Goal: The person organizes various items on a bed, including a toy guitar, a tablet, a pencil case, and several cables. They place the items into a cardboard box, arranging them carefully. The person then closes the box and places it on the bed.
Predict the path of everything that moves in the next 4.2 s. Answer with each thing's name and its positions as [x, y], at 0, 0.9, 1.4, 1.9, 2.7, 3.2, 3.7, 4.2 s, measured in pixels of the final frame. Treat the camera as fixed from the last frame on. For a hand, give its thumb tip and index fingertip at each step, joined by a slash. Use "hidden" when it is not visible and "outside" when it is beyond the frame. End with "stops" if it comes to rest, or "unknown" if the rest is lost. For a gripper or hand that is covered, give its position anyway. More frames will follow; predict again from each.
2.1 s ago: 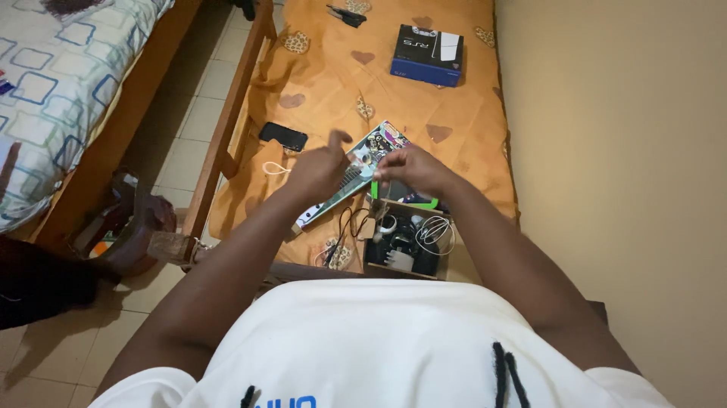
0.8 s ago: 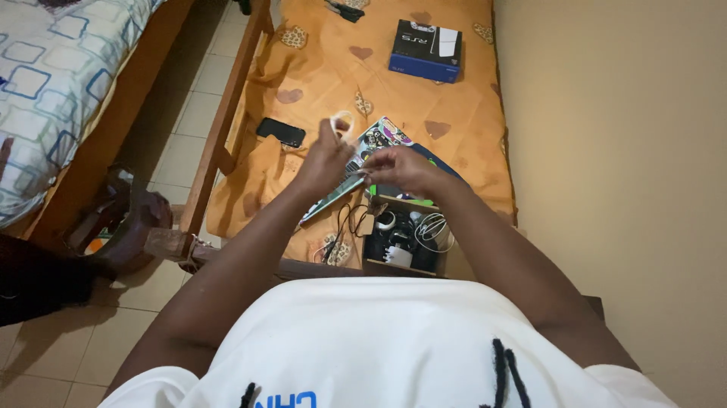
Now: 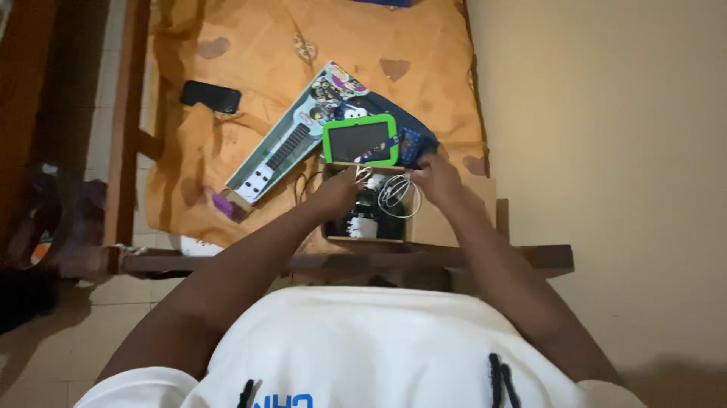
white charging cable: [362, 176] [388, 179] [391, 179] [382, 180] [381, 184] [381, 183] [378, 186] [378, 188]
coiled white cable with charger: [399, 196] [397, 187] [401, 186] [395, 183] [391, 184] stops
left hand: [361, 186]/[358, 172] [387, 190]/[387, 181] [382, 193]/[389, 179] [368, 202]/[377, 179] [369, 208]/[372, 178] [347, 207]/[364, 176] [362, 220]/[368, 194] [348, 222]/[358, 203]
right hand: [409, 174]/[420, 163] [400, 208]/[397, 196] [410, 206]/[398, 179] [403, 197]/[406, 180] [417, 204]/[408, 188] [418, 182]/[416, 171] [401, 193]/[405, 190] [403, 193]/[400, 191]

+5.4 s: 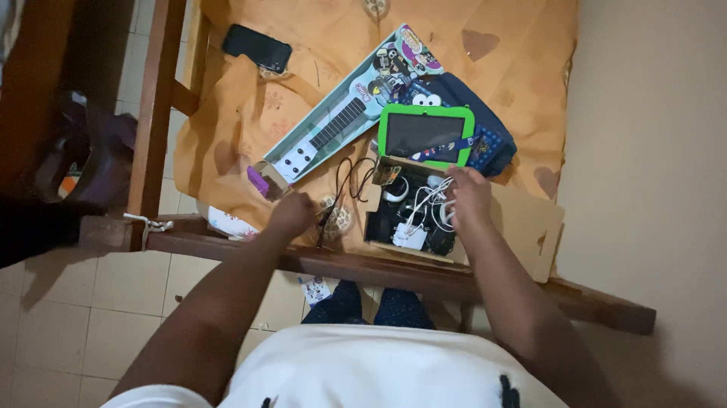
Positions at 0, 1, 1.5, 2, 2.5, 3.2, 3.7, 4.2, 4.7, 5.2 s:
black USB cable: [342, 193] [354, 155] [391, 101] [354, 94] [323, 170] [418, 148] [431, 194] [427, 193] [415, 200] [418, 201]
white charging cable: [443, 202] [434, 174] [500, 189] [520, 191] [438, 244] [461, 181] [466, 196] [455, 191] stops
left hand: [320, 209]/[309, 207] [355, 127]/[361, 126] [304, 119]/[317, 134] [230, 115]/[239, 127] [206, 67]/[219, 83] [416, 188]/[413, 184] [421, 193]/[413, 179] [429, 205]/[428, 183] [417, 220]/[417, 191] [417, 234]/[424, 198]
right hand: [452, 166]/[452, 172] [432, 168]/[436, 170] [518, 110]/[500, 129] [527, 102]/[508, 123] [398, 205]/[394, 217] [461, 117]/[456, 130] [463, 208]/[465, 210] [466, 205]/[465, 207] [467, 210]/[466, 207] [440, 211]/[440, 191]

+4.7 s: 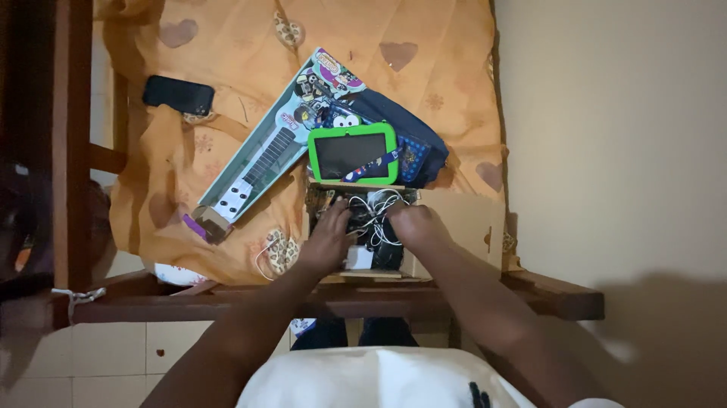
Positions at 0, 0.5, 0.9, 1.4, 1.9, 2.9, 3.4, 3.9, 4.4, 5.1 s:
white charging cable: [386, 205] [374, 215] [359, 219] [336, 226] [342, 223] [368, 244] [385, 224] [359, 217] [359, 207] [360, 216]
thin short white cable: [269, 255] [269, 255] [269, 255] [273, 246] [271, 224] [334, 223] [356, 224] [344, 218] [343, 217] [344, 224]
left hand: [353, 239]/[349, 211] [354, 254]/[354, 218] [336, 257]/[345, 227] [274, 239]/[269, 230] [276, 221]/[272, 211] [304, 182]/[296, 175] [335, 240]/[349, 220] [348, 269]/[352, 235] [354, 268]/[360, 226] [342, 278]/[342, 224]
right hand: [402, 221]/[402, 218] [367, 229]/[365, 209] [359, 217]/[362, 210] [357, 195]/[367, 208] [358, 196]/[367, 206] [364, 212]/[365, 219] [413, 187]/[410, 192] [381, 191]/[378, 181] [378, 199]/[372, 183] [374, 151]/[386, 120]

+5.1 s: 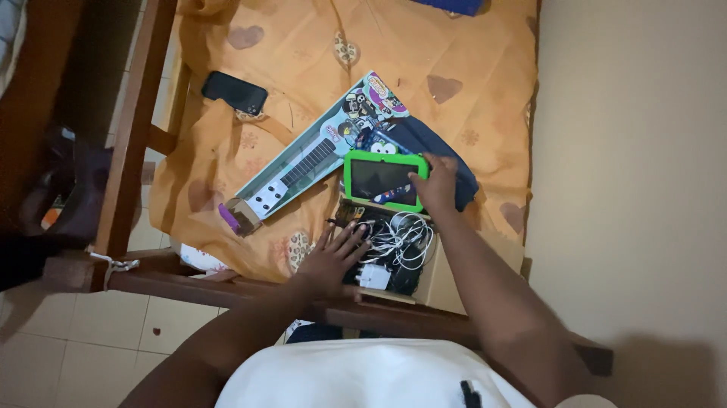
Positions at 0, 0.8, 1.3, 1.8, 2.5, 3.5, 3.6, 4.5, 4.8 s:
green kids' tablet with strap: [385, 181] [416, 194] [413, 239] [414, 245] [397, 250] [385, 245] [385, 246] [389, 248] [390, 249]
left hand: [364, 294]/[372, 242] [359, 261]/[351, 235] [351, 243]/[353, 211] [362, 258]/[369, 222] [361, 215]/[357, 212] [355, 233]/[370, 203] [359, 235]/[372, 208] [358, 241]/[366, 220] [360, 240]/[365, 221]
right hand: [411, 178]/[427, 151] [472, 200]/[473, 192] [465, 238]/[458, 228] [466, 242]/[463, 233] [446, 245]/[444, 238] [419, 237]/[432, 219] [421, 235]/[431, 216] [443, 204]/[445, 194] [476, 201]/[482, 201]

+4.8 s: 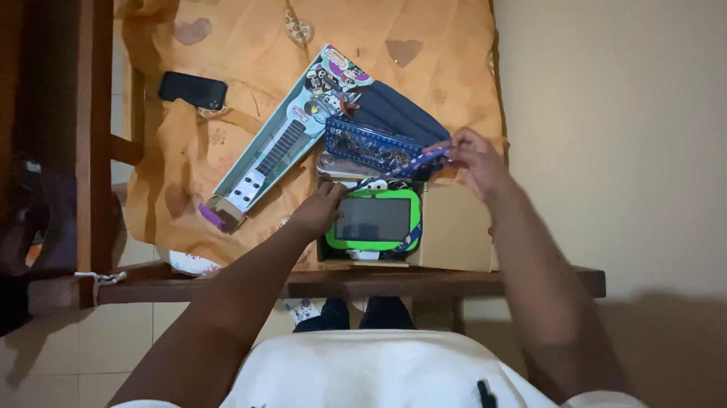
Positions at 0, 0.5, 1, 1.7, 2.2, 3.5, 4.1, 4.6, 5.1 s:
left hand: [343, 216]/[344, 196] [342, 216]/[360, 181] [337, 216]/[366, 183] [342, 222]/[344, 185] [344, 222]/[343, 183] [335, 223]/[339, 191] [338, 224]/[336, 191] [344, 225]/[339, 188] [357, 257]/[337, 192]
right hand: [447, 153]/[452, 152] [441, 177]/[433, 167] [398, 194]/[402, 192] [421, 205]/[410, 194] [401, 208]/[390, 194] [383, 184]/[396, 188] [418, 204]/[421, 203] [414, 208]/[416, 205] [418, 199]/[420, 187]

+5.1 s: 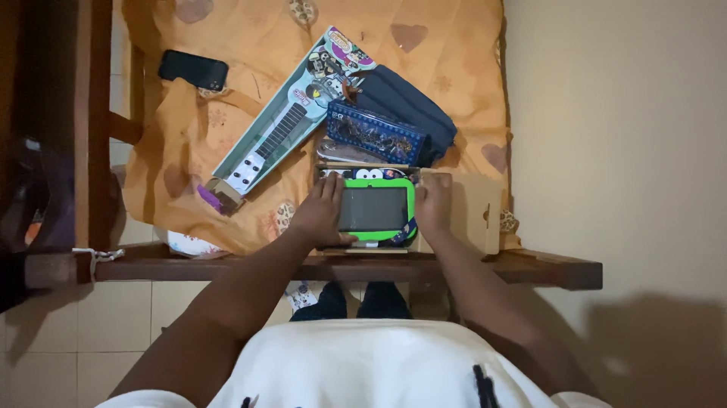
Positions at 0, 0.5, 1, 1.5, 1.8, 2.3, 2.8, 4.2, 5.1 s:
green kids' tablet with strap: [370, 210] [371, 208] [373, 207] [373, 209] [371, 209] [367, 206] [366, 208] [366, 210] [321, 179]
left hand: [355, 242]/[337, 177] [355, 239]/[339, 176] [353, 242]/[339, 174] [351, 241]/[338, 177] [351, 243]/[336, 177] [335, 255]/[340, 189] [350, 249]/[357, 198] [345, 245]/[359, 209] [326, 205]/[328, 199]
right hand: [418, 186]/[420, 174] [415, 185]/[410, 179] [410, 233]/[421, 205] [409, 234]/[417, 226] [410, 247]/[420, 227] [411, 226]/[421, 213] [401, 237]/[407, 228] [486, 214]/[486, 219] [353, 255]/[343, 198]

